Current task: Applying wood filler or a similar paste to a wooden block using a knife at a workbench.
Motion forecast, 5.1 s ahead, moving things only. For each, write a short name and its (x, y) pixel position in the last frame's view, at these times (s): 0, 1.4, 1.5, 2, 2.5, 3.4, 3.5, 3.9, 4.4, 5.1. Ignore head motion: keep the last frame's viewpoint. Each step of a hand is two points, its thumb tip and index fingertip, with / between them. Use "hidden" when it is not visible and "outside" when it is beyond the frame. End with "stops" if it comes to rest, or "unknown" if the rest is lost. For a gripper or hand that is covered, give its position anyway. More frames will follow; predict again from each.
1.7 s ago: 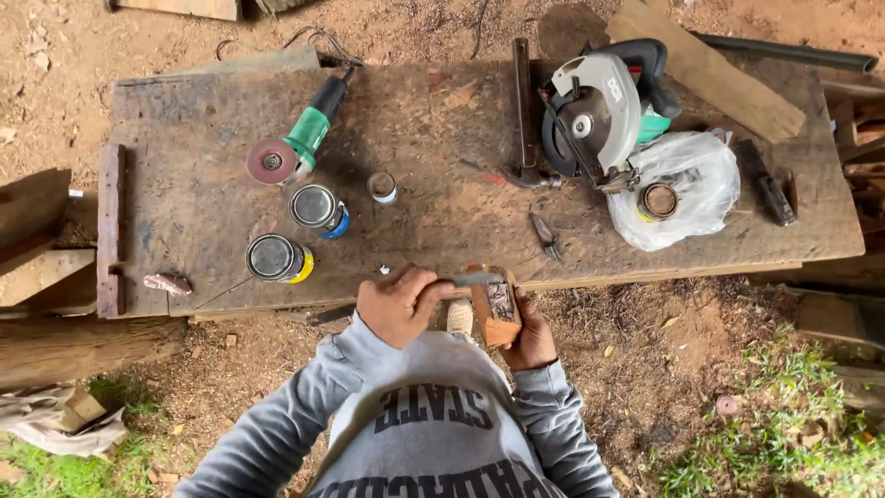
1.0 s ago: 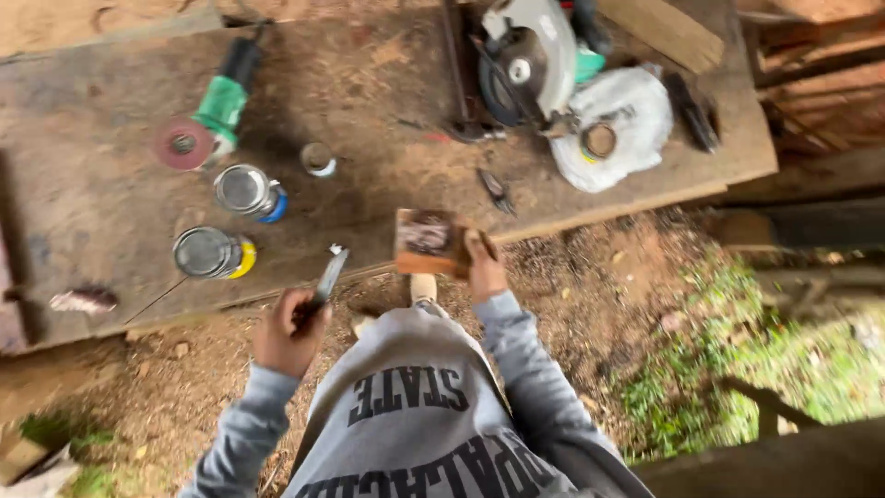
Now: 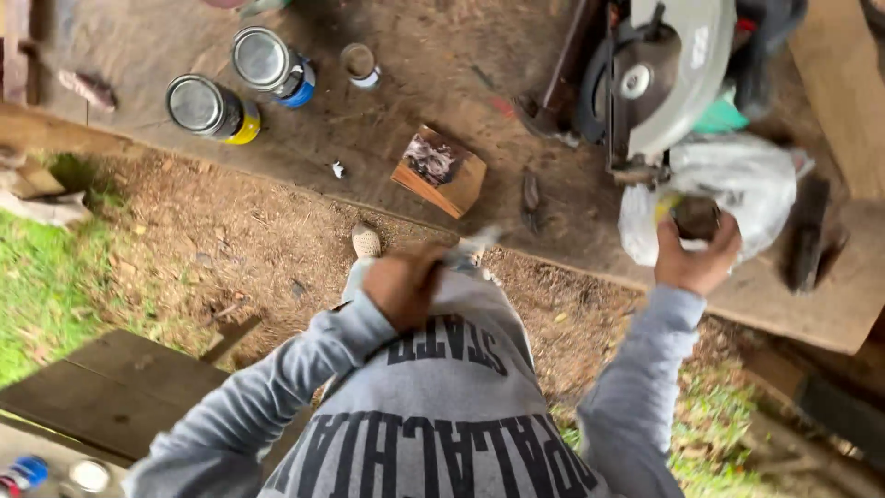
long knife with dark handle: (456, 255) (459, 261) (460, 262) (449, 261) (447, 255) (477, 292) (474, 283) (482, 273) (493, 259) (473, 274)
small yellow-label can: (687, 216) (615, 234) (616, 232) (606, 229) (606, 229) (560, 251) (550, 251) (525, 253) (548, 253) (554, 251)
round brown-stained can lid: (696, 217) (636, 238) (638, 237) (649, 276) (638, 253) (634, 255) stops
left hand: (438, 271)/(448, 254) (456, 272)/(454, 259) (456, 273)/(454, 261) (444, 270)/(443, 259) (443, 274)/(439, 250) (542, 283)/(531, 248) (533, 295)/(527, 258) (501, 298)/(500, 271) (474, 298)/(486, 257) (520, 281)/(526, 253)
right hand: (665, 221)/(720, 208) (606, 257)/(648, 225) (601, 253)/(651, 229) (612, 280)/(665, 277) (567, 255)/(639, 251) (549, 261)/(589, 238) (544, 261)/(579, 234) (519, 258)/(545, 228) (528, 262)/(570, 224) (536, 264)/(575, 223)

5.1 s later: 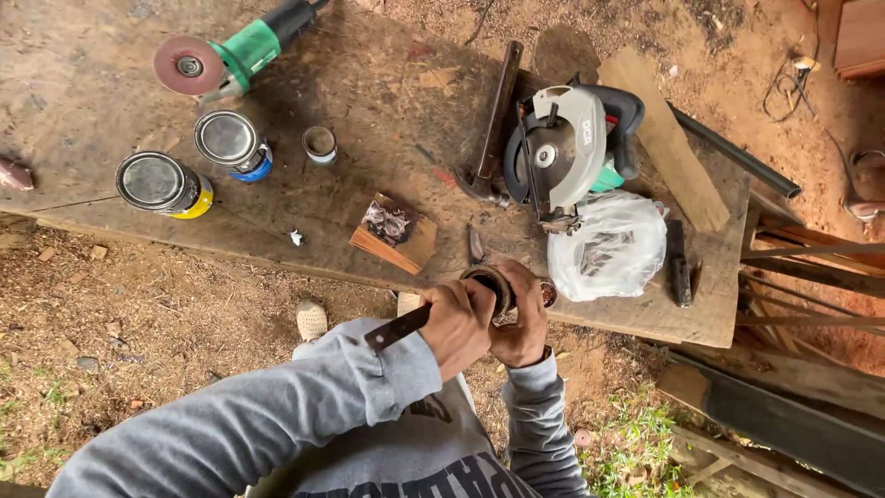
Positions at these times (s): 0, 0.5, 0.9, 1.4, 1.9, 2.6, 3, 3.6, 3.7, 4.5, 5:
long knife with dark handle: (415, 321) (371, 290) (465, 305) (447, 294) (432, 302) (448, 320) (446, 316) (453, 327) (455, 330) (456, 303) (456, 303)
small yellow-label can: (488, 293) (485, 297) (482, 297) (482, 300) (497, 297) (494, 289) (498, 296) (499, 289) (497, 291) (507, 290) (504, 288)
left hand: (460, 324)/(463, 297) (444, 309)/(449, 298) (449, 311)/(458, 308) (431, 324)/(448, 292) (414, 309)/(427, 298) (437, 330)/(448, 324) (433, 324)/(440, 315) (438, 339)/(445, 330) (442, 340)/(451, 332) (443, 316)/(445, 302) (440, 315)/(444, 300)
right hand: (472, 307)/(505, 266) (473, 308)/(505, 271) (465, 304)/(509, 280) (467, 319)/(506, 270) (474, 316)/(520, 273) (483, 294)/(534, 273) (475, 297)/(537, 279) (471, 289)/(539, 279) (471, 292)/(538, 280) (485, 294)/(547, 280) (488, 295)/(550, 278)

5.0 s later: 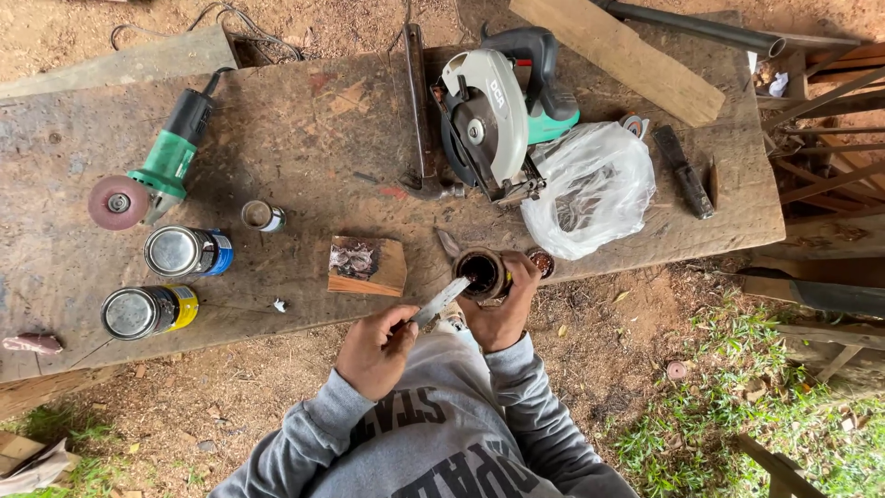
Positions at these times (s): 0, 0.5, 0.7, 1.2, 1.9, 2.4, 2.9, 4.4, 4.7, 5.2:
long knife with dark handle: (427, 311) (423, 318) (424, 320) (418, 318) (356, 305) (369, 314) (359, 326) (337, 289) (349, 282) (347, 288)
small yellow-label can: (481, 275) (476, 278) (472, 280) (484, 277) (498, 245) stops
round brown-stained can lid: (541, 263) (541, 263) (541, 263) (541, 263) (541, 263) (541, 276) (501, 246) stops
left hand: (413, 329)/(417, 311) (406, 332)/(414, 315) (405, 336)/(415, 318) (402, 341)/(406, 323) (348, 327)/(355, 312) (359, 332)/(365, 318) (349, 349)/(354, 335) (335, 323)/(332, 289) (344, 324)/(341, 283) (346, 331)/(344, 293)
right hand: (462, 290)/(507, 257) (460, 290)/(501, 257) (457, 298)/(494, 258) (468, 294)/(501, 256) (516, 284)/(563, 254) (540, 287)/(549, 243) (487, 261)/(516, 228) (383, 311)/(402, 243) stops

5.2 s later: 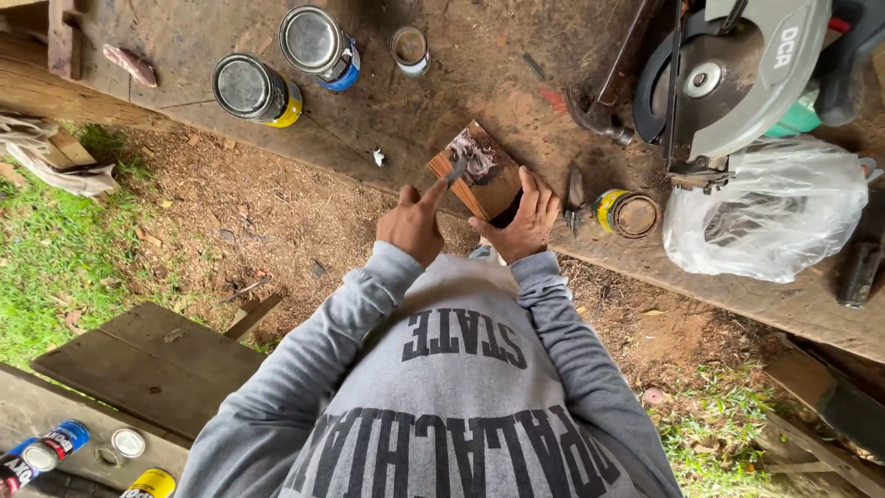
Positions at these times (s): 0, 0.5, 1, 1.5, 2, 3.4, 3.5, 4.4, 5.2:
long knife with dark handle: (451, 176) (455, 165) (448, 165) (470, 182) (459, 184) (448, 187) (445, 189) (428, 186) (424, 185)
wooden block smeared with paste: (476, 170) (476, 170) (476, 170) (476, 170) (476, 170) (484, 204) (487, 206) (483, 187) (486, 226)
left hand: (428, 219)/(446, 179) (430, 207)/(445, 163) (428, 205)/(452, 166) (443, 221)/(465, 182) (424, 224)/(448, 186) (416, 202)/(438, 183) (408, 204)/(433, 184) (410, 203)/(420, 187) (374, 207)/(415, 180)
right hand: (469, 218)/(527, 164) (471, 218)/(528, 164) (474, 219)/(527, 164) (476, 219)/(529, 165) (475, 228)/(534, 159) (475, 251)/(509, 173) (477, 252)/(515, 173) (472, 226)/(523, 157) (477, 275)/(497, 186)

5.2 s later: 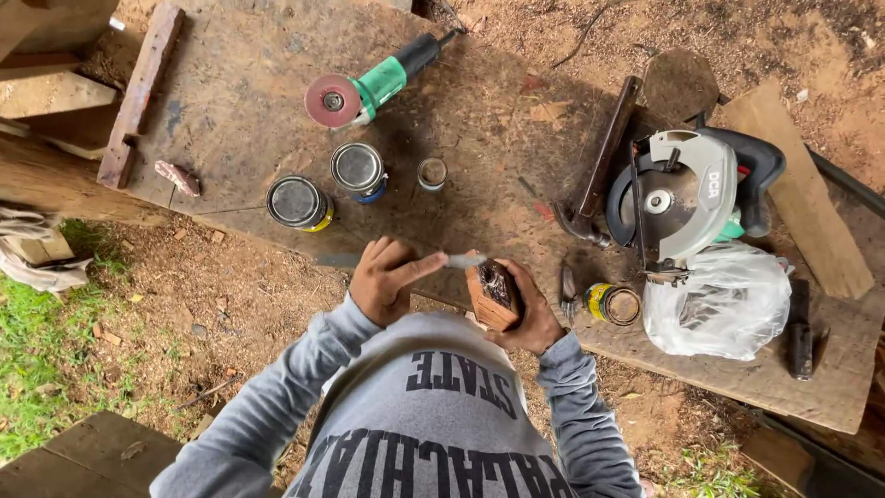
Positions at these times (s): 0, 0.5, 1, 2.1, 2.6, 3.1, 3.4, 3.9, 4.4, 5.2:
long knife with dark handle: (449, 260) (471, 268) (445, 283) (444, 261) (464, 279) (455, 280) (459, 260) (444, 277) (485, 274) (396, 262)
wooden block smeared with paste: (494, 295) (497, 299) (489, 299) (496, 294) (499, 293) (496, 292) (493, 296) (492, 302) (496, 295) (489, 244)
left hand: (403, 279)/(445, 256) (423, 283)/(459, 264) (398, 290)/(437, 275) (438, 270)/(431, 269) (455, 283)/(442, 285) (448, 289)/(435, 287) (450, 267)/(432, 275) (437, 283)/(421, 289) (439, 293)/(475, 272) (381, 275)/(382, 263)
right hand: (486, 338)/(502, 261) (487, 341)/(502, 261) (485, 346)/(499, 267) (486, 341)/(506, 262) (488, 342)/(506, 260) (485, 340)/(505, 259) (483, 340)/(506, 258) (485, 343)/(506, 262) (484, 343)/(511, 262) (472, 283)/(525, 230)

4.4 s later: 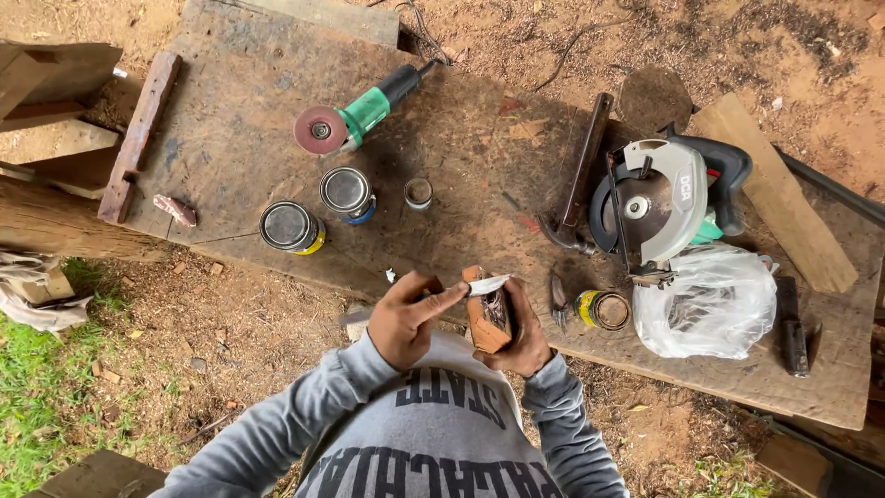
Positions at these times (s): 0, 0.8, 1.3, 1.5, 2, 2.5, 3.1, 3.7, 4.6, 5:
long knife with dark handle: (472, 288) (388, 283) (350, 301) (342, 292) (389, 268) (396, 260) (397, 253) (340, 277) (342, 284) (374, 275)
wooden block smeared with paste: (488, 310) (481, 262) (486, 271) stops
tiny white-label can: (418, 194) (418, 194) (418, 194) (417, 201) (398, 273) (400, 275) (411, 268) (411, 258) stops
tiny round can lid: (418, 191) (418, 191) (418, 191) (416, 199) (394, 272) (401, 268) (409, 263) (409, 301) (406, 297) (401, 294)
left hand: (430, 309)/(461, 285) (375, 297)/(375, 285) (347, 315)/(342, 300) (343, 311)/(338, 296) (387, 283)/(383, 254) (389, 281)/(390, 264) (389, 278)/(390, 255) (397, 275)/(392, 271) (400, 281)/(396, 275) (366, 289)/(372, 267)
right hand: (479, 358)/(499, 276) (465, 301)/(512, 245) (424, 232)/(438, 176) (422, 213)/(428, 181) (407, 286)/(422, 242) (417, 283)/(392, 251) (412, 284)/(424, 255) (410, 324)/(413, 287) (402, 318)/(406, 274) (398, 314)/(402, 283)

